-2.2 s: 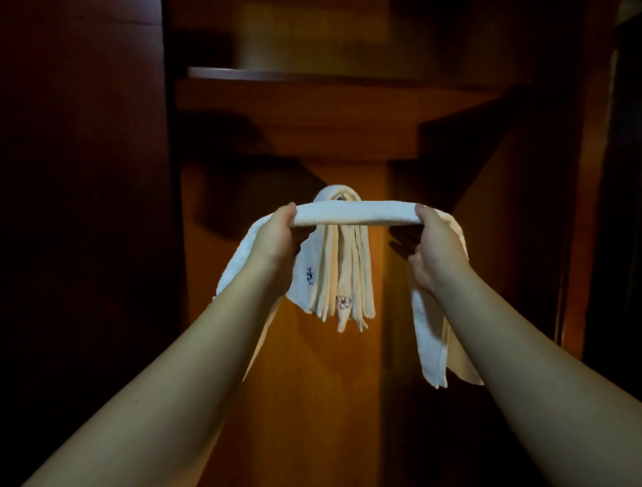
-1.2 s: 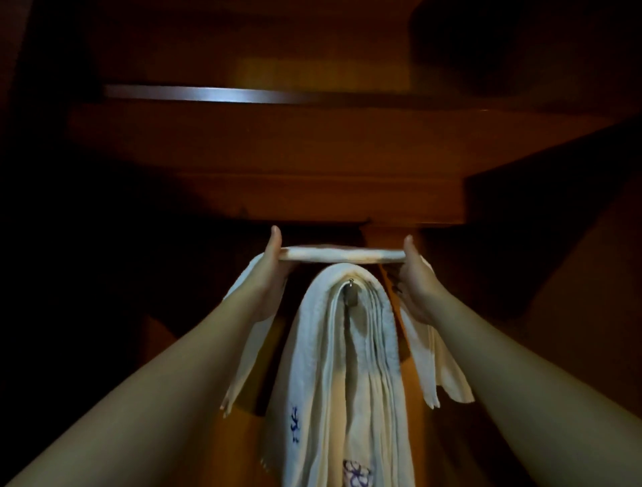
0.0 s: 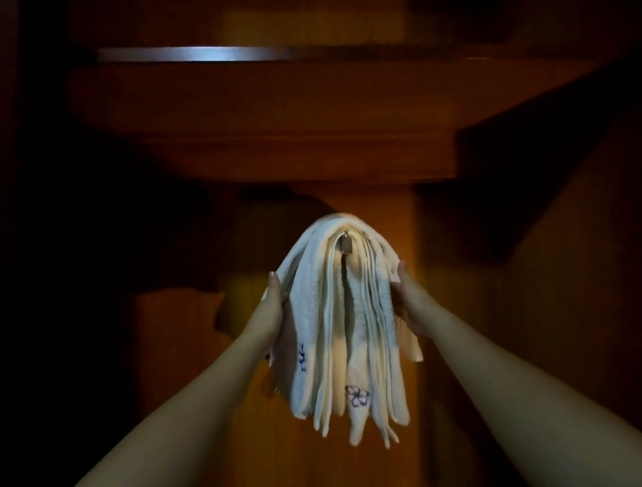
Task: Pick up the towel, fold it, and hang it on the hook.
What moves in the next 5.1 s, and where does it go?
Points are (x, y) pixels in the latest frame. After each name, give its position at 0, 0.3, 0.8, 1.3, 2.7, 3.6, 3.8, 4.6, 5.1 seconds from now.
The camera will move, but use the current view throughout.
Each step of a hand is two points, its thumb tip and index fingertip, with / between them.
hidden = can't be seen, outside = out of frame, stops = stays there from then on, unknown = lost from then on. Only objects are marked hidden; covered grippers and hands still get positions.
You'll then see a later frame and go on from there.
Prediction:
white hand towel with dark flower emblem: (339, 216) (268, 316) stops
left hand: (275, 272)/(300, 294) (278, 332)/(288, 346) outside unknown
right hand: (399, 262)/(374, 282) (420, 318)/(409, 336) outside unknown

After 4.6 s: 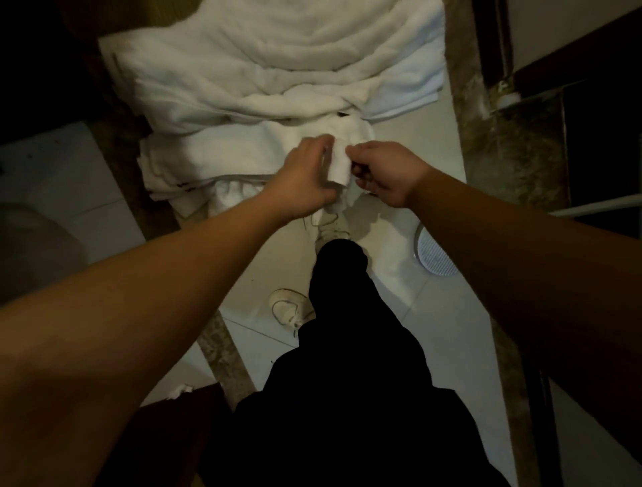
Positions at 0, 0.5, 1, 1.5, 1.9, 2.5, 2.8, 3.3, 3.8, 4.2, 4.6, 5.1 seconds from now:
white hand towel with red flower emblem: (291, 151) (255, 171) hidden hidden hidden hidden hidden hidden hidden hidden hidden hidden
left hand: (339, 189)/(330, 145) (230, 65)/(234, 108) unknown
right hand: (348, 152)/(350, 159) (256, 139)/(285, 110) unknown

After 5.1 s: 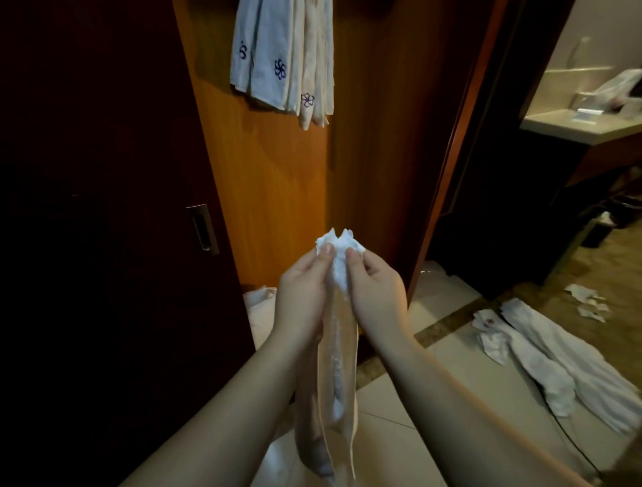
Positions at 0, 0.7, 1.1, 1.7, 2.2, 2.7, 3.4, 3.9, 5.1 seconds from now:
white hand towel with red flower emblem: (334, 346) (345, 366) (354, 375) (384, 388) (358, 369) (362, 364) (348, 348) (335, 340) (350, 370)
left hand: (329, 248)/(347, 247) (345, 269)/(370, 263) (348, 284)/(348, 263) (374, 348)/(369, 346) (312, 321)/(306, 318) (314, 308)/(306, 283) (304, 238)/(301, 248) (305, 229)/(306, 235) (311, 309)/(321, 306)
right hand: (351, 248)/(337, 272) (352, 285)/(343, 278) (378, 280)/(356, 272) (398, 291)/(376, 286) (427, 291)/(405, 287) (426, 271)/(399, 266) (435, 253)/(420, 246) (399, 262)/(388, 249) (394, 302)/(381, 286)

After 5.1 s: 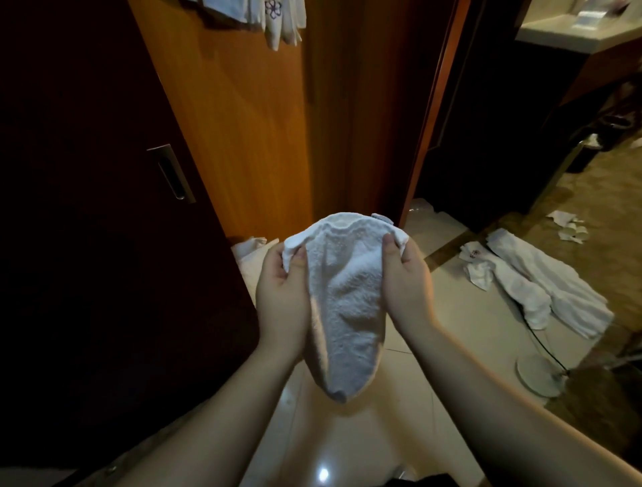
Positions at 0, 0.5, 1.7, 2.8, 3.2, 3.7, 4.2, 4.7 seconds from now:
white hand towel with red flower emblem: (346, 301) (332, 300) (338, 278) (365, 272) (350, 259) (339, 223) (330, 190) (315, 188)
left hand: (300, 243)/(311, 239) (274, 221)/(282, 218) (328, 171)/(331, 176) (347, 152)/(362, 165) (359, 152)/(355, 147) (318, 72)/(321, 86) (306, 15)/(332, 25) outside
right hand: (389, 229)/(374, 213) (392, 205)/(370, 200) (376, 168)/(356, 166) (367, 182)/(367, 158) (383, 92)/(366, 88) (341, 190)/(337, 181) (348, 160)/(361, 130) (315, 172)/(326, 130)

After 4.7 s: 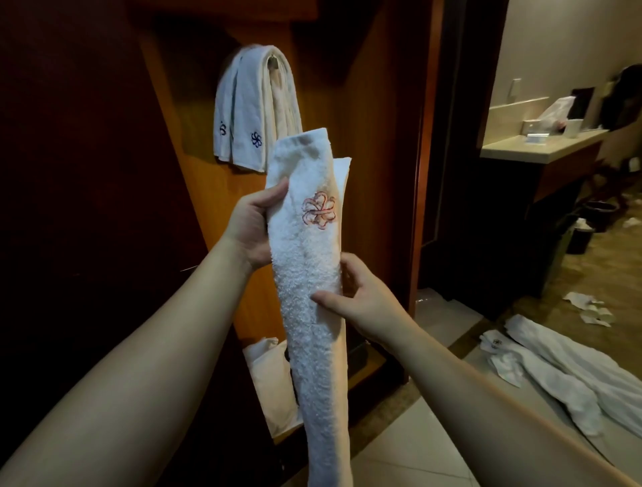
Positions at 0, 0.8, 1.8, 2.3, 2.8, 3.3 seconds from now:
white hand towel with red flower emblem: (311, 306) (338, 299) (342, 303) (349, 301) (335, 321) (345, 333)
left hand: (295, 184)/(317, 181) (282, 191)/(291, 190) (291, 178)/(296, 182) (289, 171)/(299, 174) (308, 188)/(302, 199) (292, 204)/(297, 213)
right hand: (309, 297)/(318, 261) (338, 264)/(352, 278) (347, 297)/(354, 301) (347, 296)/(363, 251) (347, 352)/(337, 340) (348, 318)/(335, 321)

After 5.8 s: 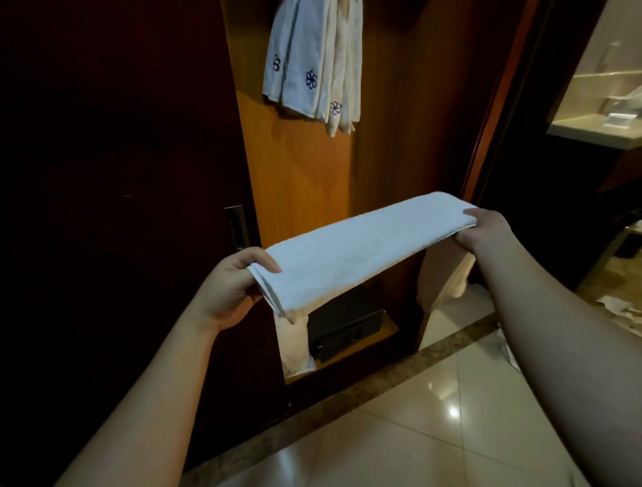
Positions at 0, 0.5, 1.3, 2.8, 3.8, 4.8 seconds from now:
white hand towel with red flower emblem: (386, 239) (395, 251) (416, 182) (425, 27) outside outside
left hand: (270, 267)/(276, 267) (295, 321)/(291, 294) (320, 326)/(323, 319) (387, 41)/(388, 45) outside (301, 56)/(310, 79)
right hand: (467, 229)/(459, 237) (454, 224)/(461, 227) (443, 164)/(450, 183) (455, 18)/(454, 30) outside (376, 38)/(369, 51)

